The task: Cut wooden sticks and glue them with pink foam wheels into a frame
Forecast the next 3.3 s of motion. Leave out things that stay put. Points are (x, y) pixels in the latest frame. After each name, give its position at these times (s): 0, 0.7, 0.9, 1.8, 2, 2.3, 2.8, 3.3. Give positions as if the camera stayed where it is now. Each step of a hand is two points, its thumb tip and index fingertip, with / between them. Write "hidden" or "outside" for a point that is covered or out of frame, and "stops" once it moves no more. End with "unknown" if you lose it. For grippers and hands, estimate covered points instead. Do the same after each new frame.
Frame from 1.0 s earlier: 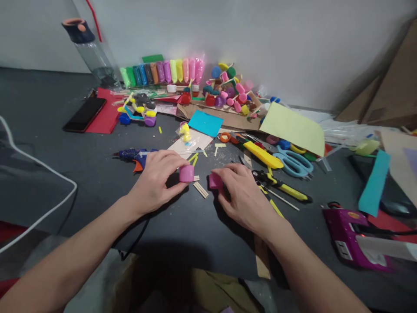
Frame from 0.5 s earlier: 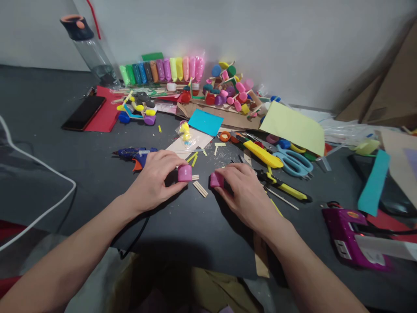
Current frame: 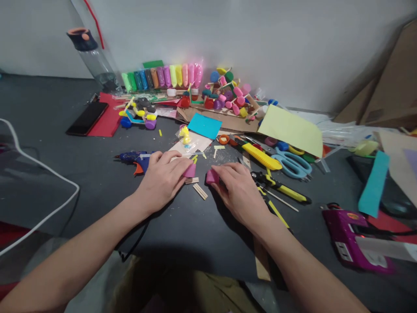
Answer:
pink cylindrical wheel: (190, 170) (182, 162) (182, 164) (187, 174) (182, 172) (86, 132) (94, 148) (122, 148)
pink cylindrical wheel: (212, 177) (213, 178) (211, 179) (208, 176) (207, 176) (205, 177) (200, 180) (200, 180)
blue hot glue gun: (138, 159) (138, 159) (138, 159) (138, 159) (138, 159) (138, 159) (147, 160) (219, 128)
left hand: (190, 175)/(193, 166) (177, 168)/(188, 154) (177, 171)/(187, 156) (186, 183)/(189, 164) (179, 178)/(181, 161) (115, 143)/(75, 119) (118, 154)/(80, 132) (143, 158)/(115, 137)
right hand: (211, 181)/(208, 170) (202, 191)/(206, 190) (201, 192)/(205, 192) (201, 193)/(203, 194) (209, 188)/(205, 184) (184, 178)/(184, 172) (139, 172)/(148, 165) (212, 151)/(215, 153)

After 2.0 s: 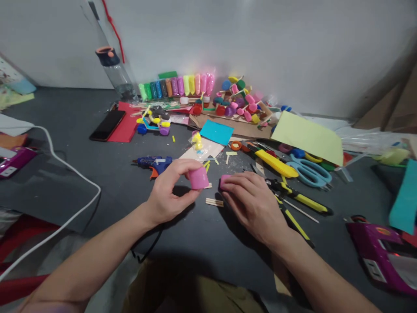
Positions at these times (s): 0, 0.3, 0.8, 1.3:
pink cylindrical wheel: (199, 178) (120, 141) (127, 156) (147, 155)
blue hot glue gun: (156, 163) (156, 163) (162, 166) (239, 139)
left hand: (196, 184)/(199, 168) (142, 151)/(112, 130) (146, 161)/(117, 142) (165, 164)/(142, 145)
right hand: (223, 195)/(219, 191) (199, 184)/(199, 178) (155, 176)/(163, 170) (230, 159)/(232, 161)

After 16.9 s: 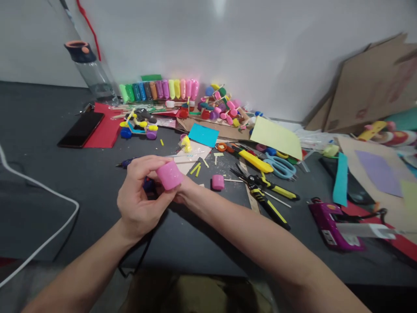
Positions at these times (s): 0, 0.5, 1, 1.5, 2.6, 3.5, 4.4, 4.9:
pink cylindrical wheel: (169, 176) (185, 179) (191, 184) (204, 197) (205, 202) (204, 202) (204, 203) (203, 199)
blue hot glue gun: (147, 178) (144, 168) stops
bundle of short wooden sticks: (207, 197) (207, 202) (204, 194) (227, 195) (224, 196) (222, 197) stops
left hand: (176, 181)/(165, 164) (186, 183)/(185, 170) (190, 189)/(194, 175) (202, 201)/(209, 189) (206, 205)/(209, 195) (205, 203)/(209, 195) (204, 205)/(207, 197) (204, 203)/(205, 192)
right hand: (144, 169)/(146, 170) (212, 201)/(213, 204) (211, 196)/(211, 202) (222, 195)/(223, 205) (220, 198)/(224, 206) (218, 199)/(222, 206) (217, 200)/(219, 206) (218, 190)/(216, 192)

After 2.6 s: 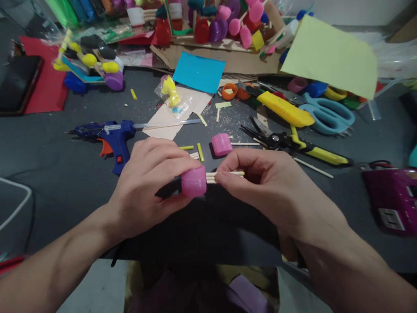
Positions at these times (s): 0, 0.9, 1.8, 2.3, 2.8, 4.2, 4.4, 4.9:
bundle of short wooden sticks: (223, 177) (221, 177) (220, 177) (216, 173) (213, 175) stops
right hand: (219, 175)/(224, 189) (216, 176)/(222, 187) (214, 178)/(218, 187) (215, 162)/(214, 165) (210, 166)/(217, 175) (208, 171)/(217, 174) stops

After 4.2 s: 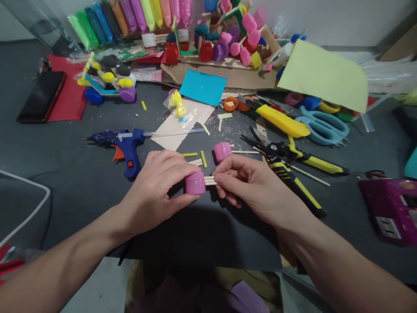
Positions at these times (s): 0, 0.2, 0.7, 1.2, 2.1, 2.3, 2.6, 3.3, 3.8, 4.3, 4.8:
right hand: (210, 177)/(219, 180) (210, 174)/(219, 180) (211, 175)/(218, 179) (211, 175)/(218, 180) (222, 162)/(225, 173) (221, 167)/(223, 174) (218, 171)/(218, 172) (217, 172)/(217, 173) (217, 169)/(219, 175) (221, 174)/(222, 174) (220, 175)/(223, 176)

